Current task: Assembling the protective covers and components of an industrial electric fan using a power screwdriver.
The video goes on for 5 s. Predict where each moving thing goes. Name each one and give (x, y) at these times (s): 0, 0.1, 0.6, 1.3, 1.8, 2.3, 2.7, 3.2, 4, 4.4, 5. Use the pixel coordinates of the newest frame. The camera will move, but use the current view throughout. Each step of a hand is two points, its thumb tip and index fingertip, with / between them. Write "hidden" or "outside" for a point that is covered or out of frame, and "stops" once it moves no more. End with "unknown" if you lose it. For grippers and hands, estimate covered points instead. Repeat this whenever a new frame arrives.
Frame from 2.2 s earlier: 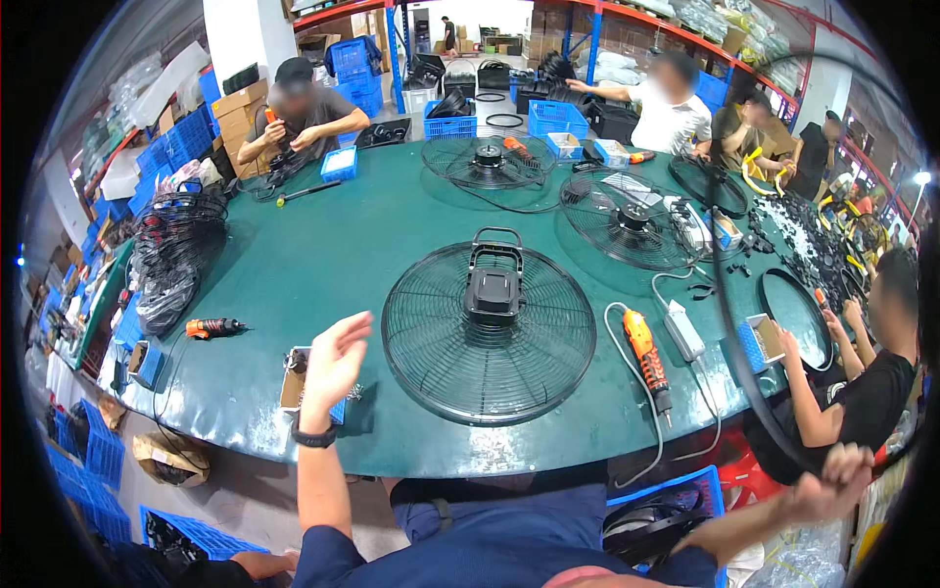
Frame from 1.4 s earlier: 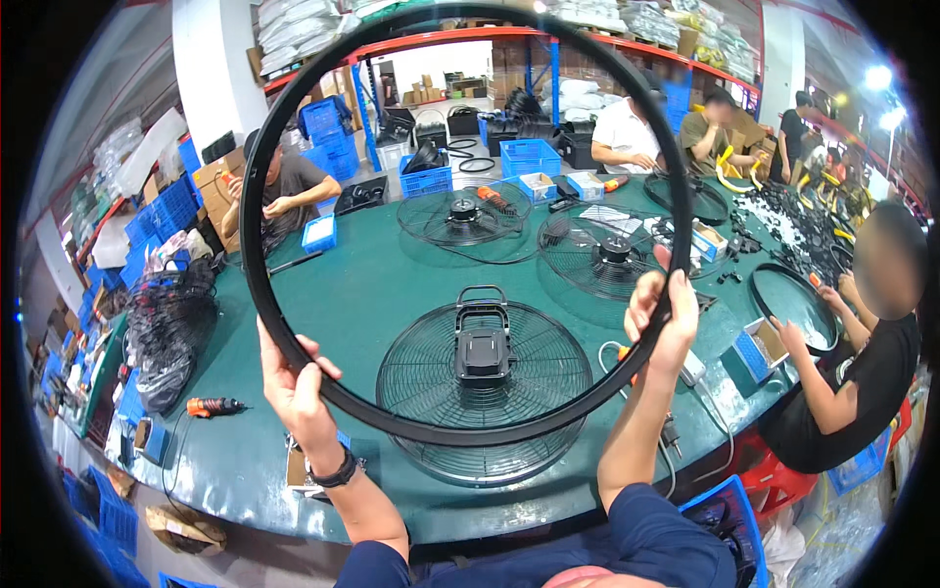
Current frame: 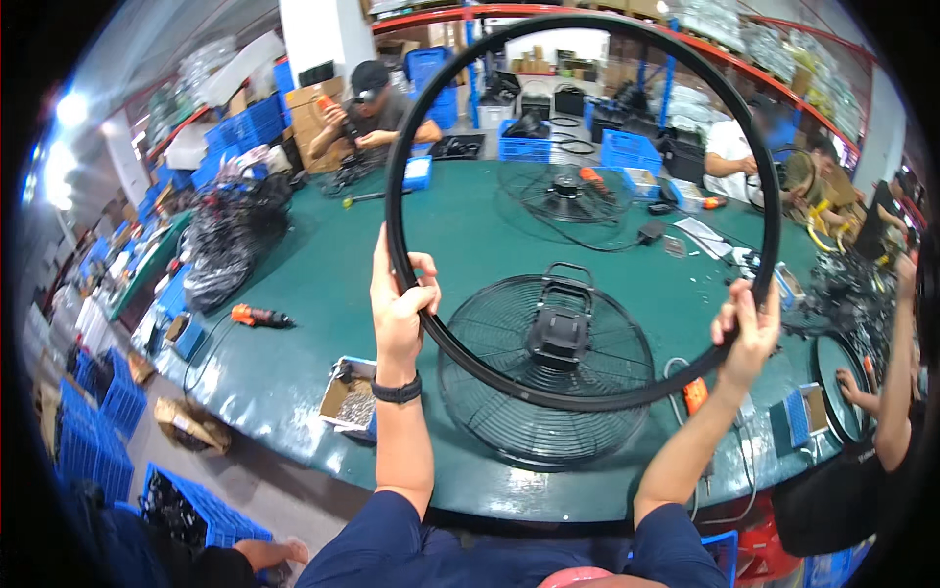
large black fan rim ring: (583, 212) (573, 255) (572, 214) (573, 223) (591, 233) (596, 285) (579, 237) (562, 256) (562, 263) (570, 293) (587, 293)
left hand: (431, 289)/(394, 222) (415, 290)/(392, 226) (422, 278)/(407, 233) (413, 265)/(404, 225) (401, 263)/(394, 228) (373, 251)/(409, 228) (395, 263)/(404, 226) (374, 260)/(386, 224) (388, 257)/(394, 226) (400, 257)/(413, 231) (403, 251)/(426, 256)
right hand: (747, 293)/(764, 265) (745, 299)/(762, 268) (728, 285)/(747, 262) (753, 281)/(755, 260) (750, 285)/(749, 259) (786, 302)/(751, 266) (778, 297)/(764, 267) (768, 286)/(763, 257) (764, 284)/(755, 257) (743, 290)/(732, 260) (757, 280)/(724, 266)

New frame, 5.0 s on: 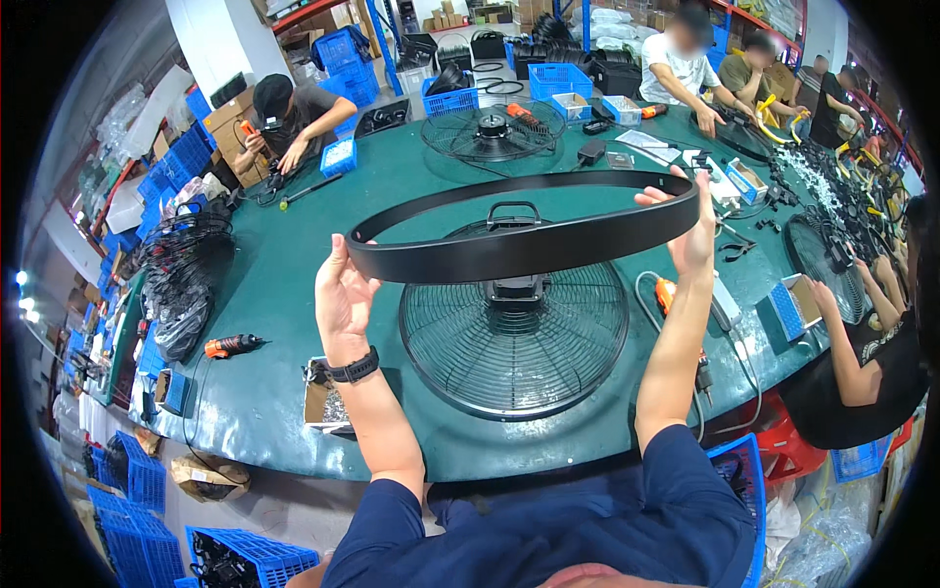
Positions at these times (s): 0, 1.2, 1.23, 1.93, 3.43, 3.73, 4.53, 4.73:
large black fan rim ring: (523, 228) (514, 210) (511, 201) (520, 143) (576, 160) (519, 196) (527, 187) (540, 198)
left hand: (328, 238)/(351, 236) (351, 259)/(353, 212) (353, 263)/(348, 210) (307, 273)/(292, 223) (501, 353)/(459, 272) (458, 314)/(394, 248) (340, 250)/(317, 219) (319, 255)/(320, 218)
right hand: (709, 176)/(670, 168) (732, 186)/(703, 163) (731, 186)/(707, 161) (754, 197)/(730, 162) (493, 340)/(516, 299) (486, 358)/(464, 307) (787, 231)/(785, 184) (787, 223)/(771, 181)

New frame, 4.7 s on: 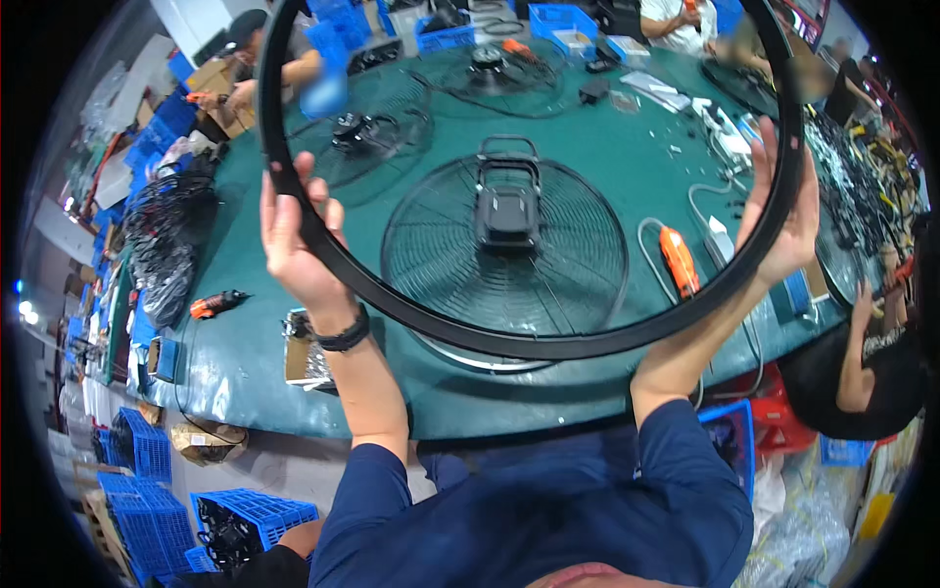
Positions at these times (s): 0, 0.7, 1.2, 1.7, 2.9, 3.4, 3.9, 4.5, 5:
large black fan rim ring: (532, 125) (513, 134) (496, 110) (503, 75) (513, 50) (511, 271) (517, 308) (502, 324) (495, 322)
black wire fan guard with square motor housing and handle: (505, 253) (505, 253) (505, 253) (505, 253) (717, 228) (849, 311) (761, 291) (514, 302) (506, 305)
left hand: (279, 202)/(281, 161) (243, 222)/(257, 168) (238, 228)/(253, 171) (248, 235)/(220, 203) (231, 243)/(212, 212) (350, 309)/(325, 271) (392, 321)/(382, 299) (432, 410)/(379, 366) (453, 418)/(407, 372)
right hand: (815, 190)/(800, 141) (814, 185)/(796, 131) (810, 190)/(795, 138) (754, 171)/(710, 115) (716, 278)/(762, 208) (856, 343)/(897, 323) (796, 349)/(832, 270) (546, 311)/(525, 235) (536, 313)/(513, 245)

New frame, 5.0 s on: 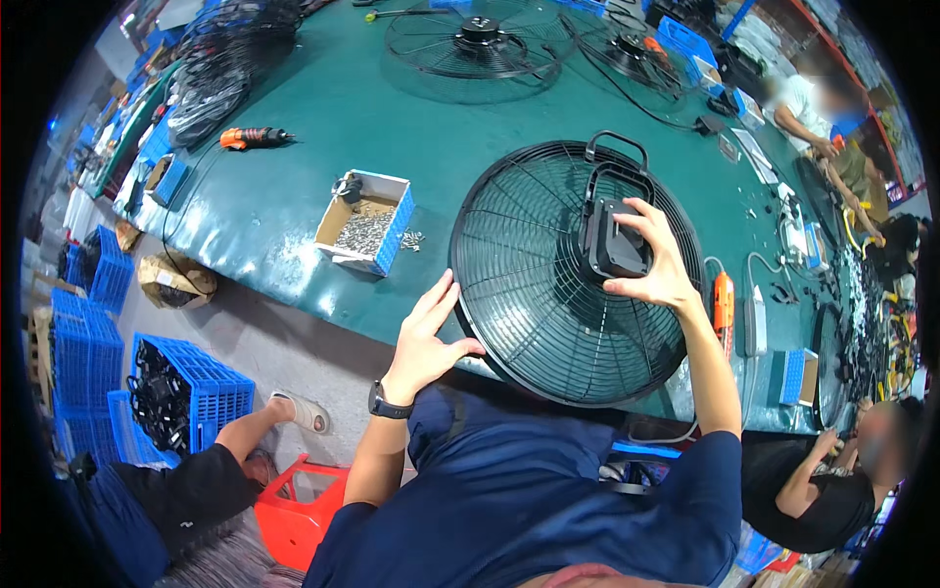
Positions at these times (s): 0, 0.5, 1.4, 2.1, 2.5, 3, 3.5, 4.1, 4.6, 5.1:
large black fan rim ring: (573, 276) (583, 283) (592, 265) (602, 265) (599, 265) (596, 264) stops
black wire fan guard with square motor housing and handle: (583, 266) (588, 275) (597, 255) stops
orange corded power screwdriver: (724, 312) (724, 312) (724, 312) (724, 312) (724, 312) (724, 312) (729, 328) (804, 428) (696, 428) (705, 439)
left hand: (481, 352)/(457, 286) (472, 349)/(453, 278) (489, 329)/(475, 262) (485, 324)/(467, 261) (483, 325)/(462, 258) (478, 320)/(462, 258) (463, 316)/(458, 255) (482, 311)/(476, 268) (624, 457)/(647, 406) (629, 456)/(659, 419)
right hand: (611, 287)/(619, 217) (698, 295)/(711, 271) (698, 273)/(707, 249) (694, 272)/(706, 251) (691, 278)/(704, 257) (685, 277)/(700, 256) (709, 325)/(730, 325) (779, 406)/(806, 396) (711, 448)/(726, 423) (668, 466)/(677, 398)

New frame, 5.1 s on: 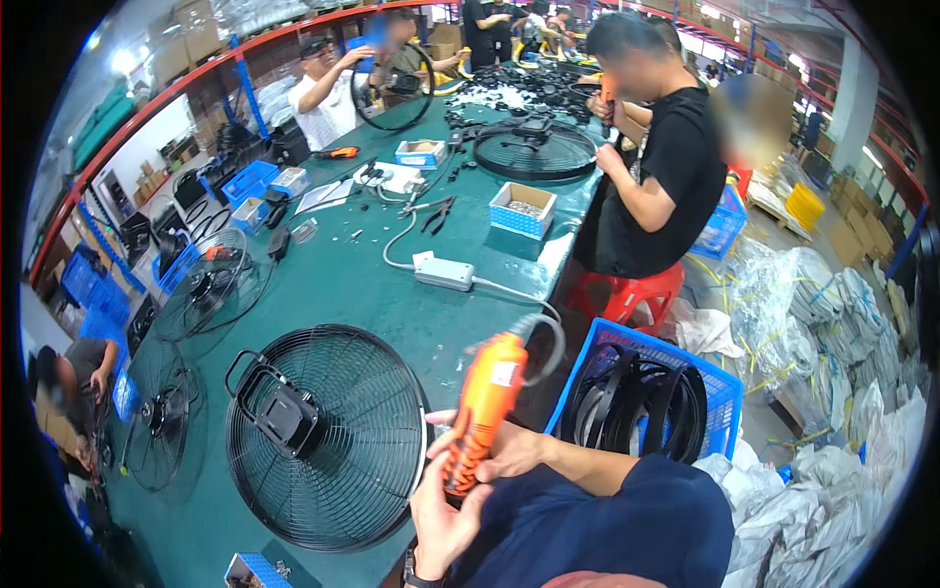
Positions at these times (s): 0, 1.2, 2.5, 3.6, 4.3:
orange corded power screwdriver: (482, 415) (447, 355) (491, 343) (475, 414) (458, 412)
small silver screws: hidden hidden (241, 582) (397, 529) hidden
left hand: (485, 488)/(451, 455) outside/(252, 586) outside/(235, 580) (391, 539)/(387, 526) (378, 532)/(379, 524)
right hand: (485, 473)/(437, 431) (425, 385)/(426, 355) (468, 353)/(473, 323) (472, 416)/(457, 369) (458, 425)/(438, 376)

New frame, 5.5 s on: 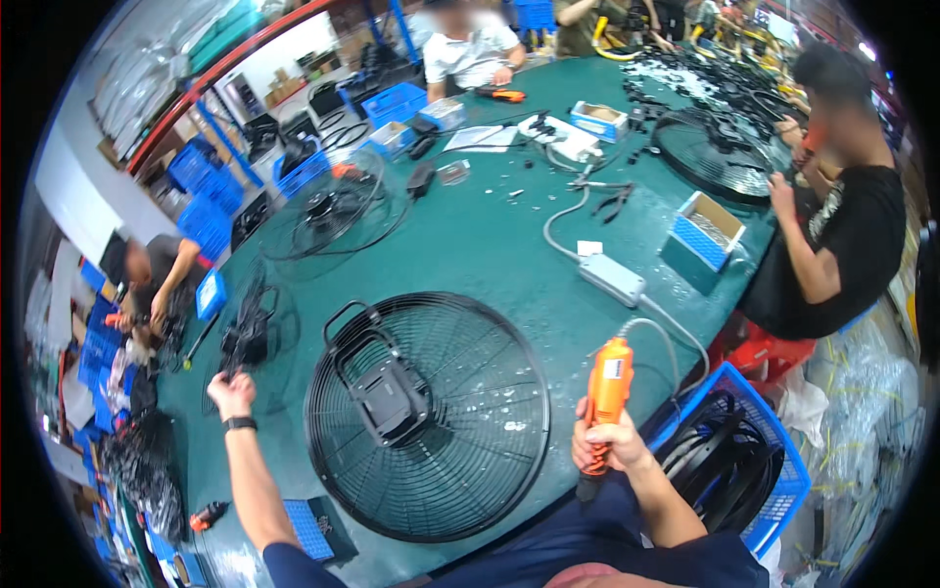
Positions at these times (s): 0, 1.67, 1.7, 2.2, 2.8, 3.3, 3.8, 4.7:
orange corded power screwdriver: (604, 412) (598, 415) (598, 414) (603, 413) (626, 493) (594, 587) (585, 576) (593, 553)
black wire fan guard with round motor: (250, 332) (476, 183) stops
small silver screws: hidden hidden hidden hidden (468, 556) (473, 551) (478, 545) (488, 542)
left hand: (223, 371)/(235, 370) (463, 216)/(460, 227) (462, 224)/(462, 231) (410, 454)/(424, 445) (448, 556)/(458, 551) (469, 546)/(482, 543) (472, 547)/(476, 540) (477, 546)/(487, 538)
right hand: (592, 436)/(583, 413) (582, 441)/(575, 417) (583, 440)/(576, 416) (592, 432)/(582, 407) (615, 506)/(611, 459) outside/(523, 586) outside/(518, 579) (531, 582)/(536, 554)

